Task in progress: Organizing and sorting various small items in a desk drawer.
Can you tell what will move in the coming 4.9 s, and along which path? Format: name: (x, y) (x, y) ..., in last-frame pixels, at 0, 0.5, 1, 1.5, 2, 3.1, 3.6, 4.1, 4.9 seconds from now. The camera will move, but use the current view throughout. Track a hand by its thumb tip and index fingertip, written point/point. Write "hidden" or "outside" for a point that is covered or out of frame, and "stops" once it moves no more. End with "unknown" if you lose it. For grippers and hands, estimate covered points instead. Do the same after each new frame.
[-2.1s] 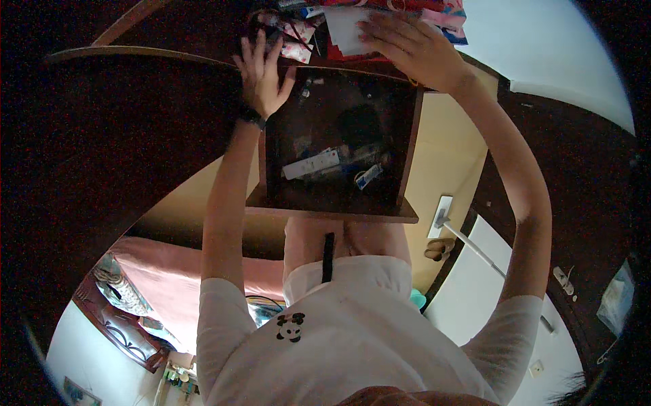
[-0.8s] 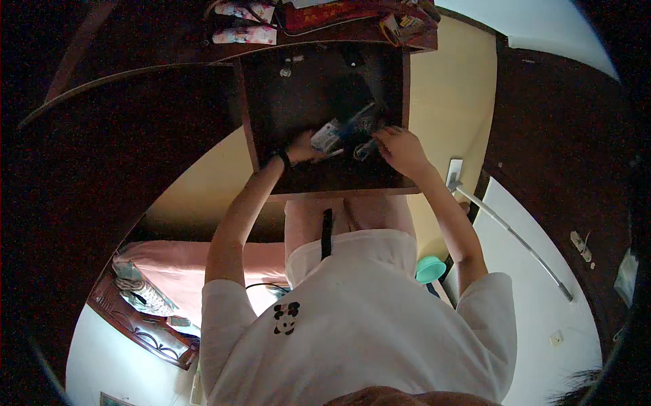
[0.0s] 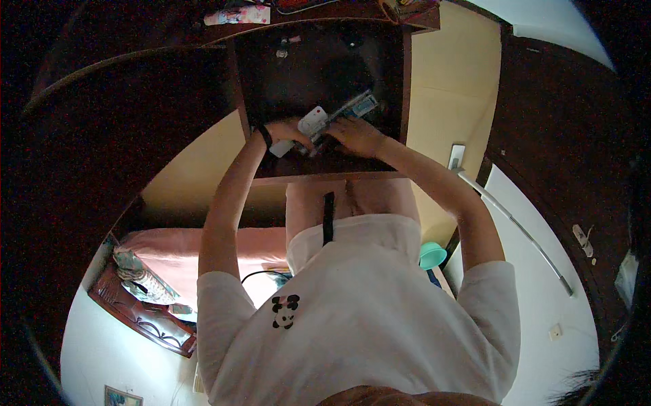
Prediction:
long white package with clear plastic packets: (303, 129) (302, 129) (270, 123) outside hidden hidden hidden hidden hidden
bunch of clear pens: (341, 114) (332, 124) (391, 98) (403, 137) (426, 151) (432, 162) (433, 164) (399, 132) (443, 170)
black tape roll: hidden hidden (356, 132) (356, 132) (356, 132) hidden (325, 117) (383, 135) (425, 166)
left hand: (312, 150)/(313, 135) (313, 150)/(316, 137) (288, 132)/(289, 120) outside outside (341, 134)/(352, 117) (323, 130)/(325, 112) (381, 131)/(381, 116) (328, 133)/(329, 130)
right hand: (339, 145)/(327, 130) (335, 141)/(322, 128) (379, 114)/(391, 104) (389, 142)/(396, 146) (413, 154)/(413, 156) (418, 164)/(420, 165) (419, 167)/(421, 165) (381, 145)/(389, 129) (427, 167)/(427, 164)

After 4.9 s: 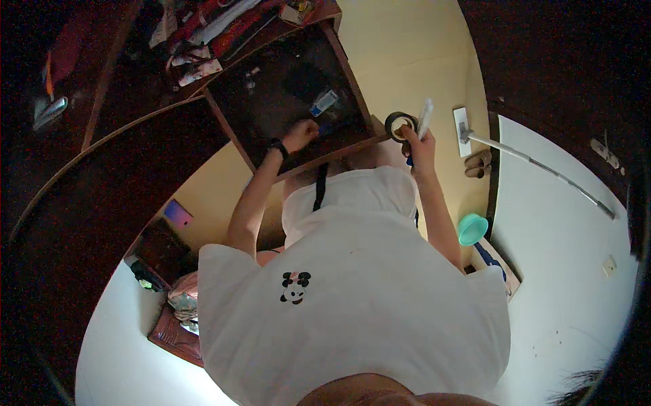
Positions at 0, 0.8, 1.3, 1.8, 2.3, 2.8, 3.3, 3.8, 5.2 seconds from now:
bunch of clear pens: (422, 126) (413, 110) (432, 114) (446, 124) (439, 111) (455, 113) (459, 106) (443, 103) hidden
black tape roll: (401, 127) (395, 135) (407, 141) (423, 139) (416, 131) (435, 130) (440, 122) (424, 121) hidden
blue-capped pen: (325, 129) (321, 115) (405, 100) (425, 107) (417, 100) (434, 100) (440, 96) (424, 95) hidden
small blue and white box: (324, 103) (324, 103) (324, 103) (324, 103) (322, 100) (332, 101) (337, 105) (308, 78) hidden
left hand: (317, 132)/(317, 130) (316, 110)/(317, 99) (371, 98)/(371, 95) (340, 126)/(340, 118) (322, 112)/(323, 102) (329, 114)/(335, 106) (337, 115)/(342, 107) (320, 88)/(300, 73) (162, 9)/(147, 4)
right hand: (405, 129)/(406, 126) (408, 127)/(382, 112) (413, 140)/(400, 118) (429, 142)/(421, 120) (425, 133)/(416, 116) (443, 129)/(433, 113) (446, 118)/(436, 105) (432, 120)/(425, 108) unknown

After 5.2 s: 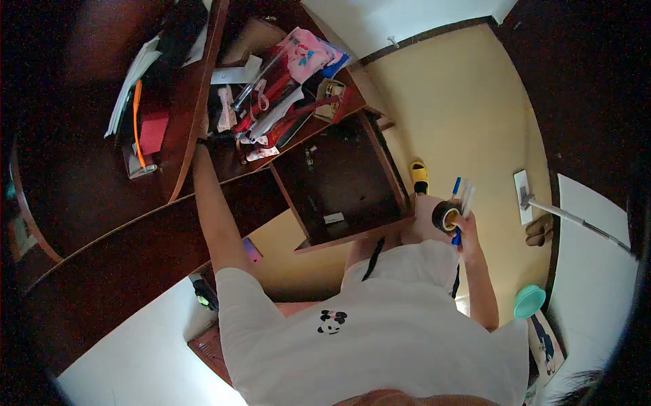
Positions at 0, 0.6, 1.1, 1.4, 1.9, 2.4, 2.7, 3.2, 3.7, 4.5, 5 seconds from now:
small white box with black label: (334, 217) (334, 217) (334, 217) (339, 217) (341, 204) (303, 219) (308, 225) (305, 245) (306, 258) (231, 160) (233, 165)
left hand: (222, 93)/(209, 85) (206, 104)/(200, 100) (298, 194)/(296, 188) (337, 218)/(339, 212) (341, 204)/(342, 196) (313, 205)/(324, 192) (318, 204)/(345, 182) (322, 203)/(370, 203) (331, 224)/(376, 225) (246, 154)/(240, 149) (324, 202)/(321, 189)

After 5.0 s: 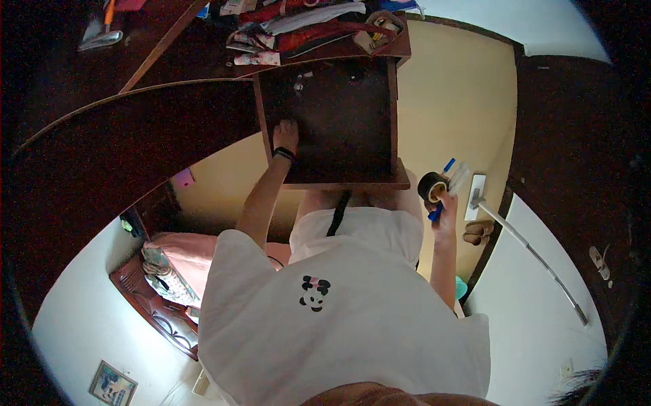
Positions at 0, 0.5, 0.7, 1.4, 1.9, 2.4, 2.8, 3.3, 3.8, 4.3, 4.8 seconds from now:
bunch of clear pens: (456, 183) (456, 183) (455, 181) (449, 177) (447, 176) (432, 174) (430, 176) (432, 181) stops
black tape roll: (433, 188) (433, 189) (433, 187) (429, 184) (427, 184) (413, 184) (411, 188) (411, 192) stops
blue-capped pen: (445, 172) (445, 172) (445, 170) (440, 168) (439, 167) (426, 167) (423, 169) stops
black numbered badge: (286, 124) (312, 116) (338, 128) (379, 166) (372, 168) (350, 160) (257, 40) hidden hidden hidden hidden
small shiny metal trinket: (298, 86) (298, 86) (298, 86) (298, 86) (298, 86) (298, 86) (298, 86) (298, 86) (303, 81) (310, 81) (269, 63)
left hand: (292, 137)/(293, 122) (310, 116)/(313, 110) (333, 128)/(338, 116) (385, 177)/(372, 152) (382, 179)/(368, 156) (352, 170)/(343, 153) (247, 50)/(248, 42) (320, 95)/(324, 89) (313, 81)/(303, 75) (321, 83)/(312, 85) (278, 70)/(275, 66)
right hand: (440, 190)/(440, 183) (440, 192)/(439, 180) (439, 190)/(437, 177) (436, 184)/(432, 178) (434, 183)/(430, 177) (418, 184)/(416, 174) (414, 186)/(414, 177) stops

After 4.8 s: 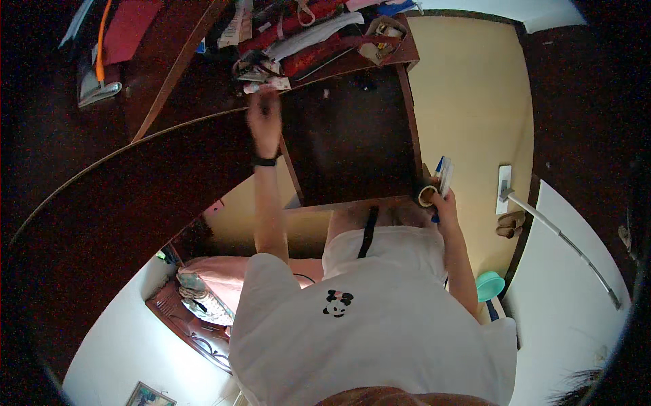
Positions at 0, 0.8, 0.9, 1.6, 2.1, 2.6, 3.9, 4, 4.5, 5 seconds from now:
small shiny metal trinket: (264, 89) (245, 66) (241, 68) (249, 75) (240, 71) (240, 71) hidden hidden hidden hidden
black item with cord: hidden hidden hidden hidden hidden (305, 101) (226, 68) (224, 66) (208, 55) (207, 57)
left hand: (275, 95)/(271, 92) (248, 70)/(235, 62) (241, 75)/(230, 69) (287, 89)/(274, 83) (318, 115)/(311, 109) (315, 102)/(307, 98) (238, 92)/(242, 78) (234, 91)/(238, 76) (216, 72)/(217, 65) (215, 76)/(216, 69)

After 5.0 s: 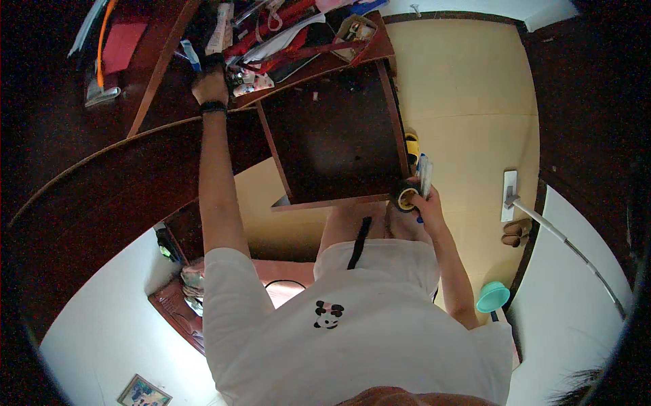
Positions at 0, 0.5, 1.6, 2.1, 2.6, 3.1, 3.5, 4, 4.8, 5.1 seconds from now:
small blue and white box: (190, 54) (205, 61) (219, 65) stops
small dark glossy bottle: (355, 85) (355, 85) (355, 85) (349, 92) (343, 98) (320, 115) (270, 111) (243, 70) hidden hidden
left hand: (217, 79)/(218, 72) (222, 79)/(219, 74) (366, 94)/(346, 66) (361, 101)/(348, 85) (344, 107)/(341, 90) (329, 123)/(320, 109) (280, 121)/(278, 107) (241, 81)/(240, 65) (299, 140)/(302, 132) (305, 145)/(306, 138)

